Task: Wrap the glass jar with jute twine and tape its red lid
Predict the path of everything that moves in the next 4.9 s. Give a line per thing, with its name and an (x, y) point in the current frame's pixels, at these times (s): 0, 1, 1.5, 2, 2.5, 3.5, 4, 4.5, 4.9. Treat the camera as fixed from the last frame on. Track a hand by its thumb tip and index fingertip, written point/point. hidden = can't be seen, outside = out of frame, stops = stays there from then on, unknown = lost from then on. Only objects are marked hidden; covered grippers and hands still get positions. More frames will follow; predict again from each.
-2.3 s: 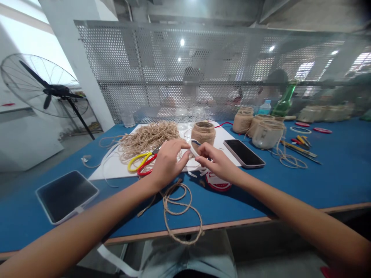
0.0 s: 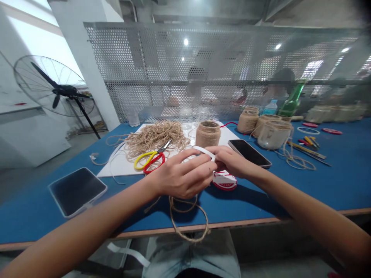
white tape roll: (204, 154) (197, 160) stops
white tape strip: hidden (201, 146) (207, 150) (226, 176) (224, 174) (224, 174) (224, 174) (225, 174) hidden
left hand: (205, 181)/(215, 181) (194, 144)/(194, 148) (197, 149)/(195, 152) (216, 179)/(213, 183) (216, 180)/(213, 183) (220, 181)/(214, 181) (220, 182)/(214, 182) (219, 183)/(213, 184) (221, 180)/(220, 177)
right hand: (213, 162)/(202, 163) (210, 149)/(207, 149) (215, 149)/(216, 152) (236, 178)/(239, 185) (237, 181)/(238, 187) (239, 182)/(240, 188) (238, 182)/(240, 188) (238, 183)/(243, 188) (237, 184)/(248, 185)

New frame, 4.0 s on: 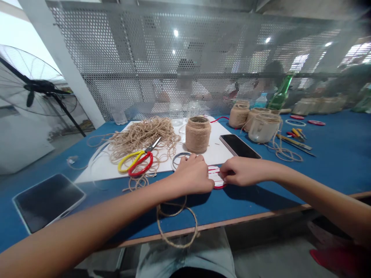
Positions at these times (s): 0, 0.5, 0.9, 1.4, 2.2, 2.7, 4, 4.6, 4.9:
red jar lid: (216, 177) (216, 177) (217, 178) (219, 179) (200, 147) (194, 147) (197, 155) (199, 159) (198, 154)
left hand: (210, 181)/(204, 181) (209, 182)/(203, 183) (211, 178)/(210, 175) (224, 194)/(226, 167) (195, 146)/(196, 129) (191, 140)/(193, 135) (180, 148)/(197, 136) (185, 155)/(202, 139) (193, 155)/(190, 151)
right hand: (229, 179)/(231, 185) (229, 180)/(233, 185) (227, 181)/(239, 182) (233, 171)/(236, 175) (202, 167)/(216, 133) (198, 159)/(196, 162) (204, 167)/(205, 170) (204, 165)/(204, 168) (201, 161)/(201, 164)

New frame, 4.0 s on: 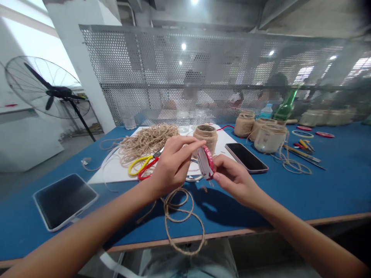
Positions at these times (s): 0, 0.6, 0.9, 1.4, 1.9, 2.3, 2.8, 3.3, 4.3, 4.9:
red jar lid: (206, 162) (207, 166) (207, 161) (207, 157) (209, 157) (211, 158) (211, 159) (212, 159) (204, 170) (209, 166)
left hand: (191, 156)/(207, 145) (195, 162)/(213, 148) (203, 162)/(199, 158) (203, 164)/(201, 169) (201, 166)/(197, 167) (200, 166)/(195, 168) (199, 165)/(197, 168) (201, 166)/(197, 169) (181, 148)/(180, 152) (185, 150)/(180, 156)
right hand: (213, 174)/(214, 177) (214, 172)/(213, 175) (211, 169)/(210, 171) (207, 170)/(206, 171) (206, 170)/(206, 172) (206, 172)/(205, 172) (206, 171)/(204, 173) (206, 171)/(205, 173) (213, 173)/(214, 173) (218, 165)/(219, 165)

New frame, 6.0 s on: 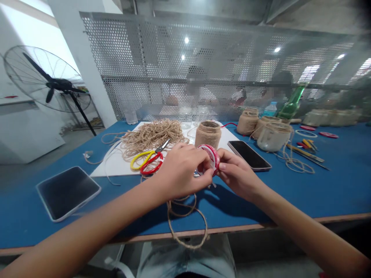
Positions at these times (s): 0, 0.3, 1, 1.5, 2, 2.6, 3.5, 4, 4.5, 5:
right hand: (217, 164)/(216, 165) (217, 164)/(216, 166) (215, 166)/(214, 168) (216, 165)/(216, 165) (217, 164)/(217, 165) (219, 164)/(221, 163) (219, 162)/(221, 162) (219, 167)/(216, 167) (219, 170)/(217, 171) (219, 171)/(216, 172)

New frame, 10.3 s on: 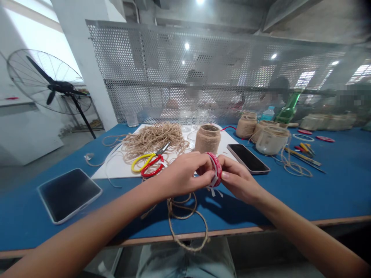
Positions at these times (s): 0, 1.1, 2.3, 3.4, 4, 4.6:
left hand: (212, 174)/(209, 176) (210, 174)/(208, 176) (208, 172)/(210, 175) (213, 171)/(214, 175) (207, 168)/(206, 172) (211, 171)/(210, 175)

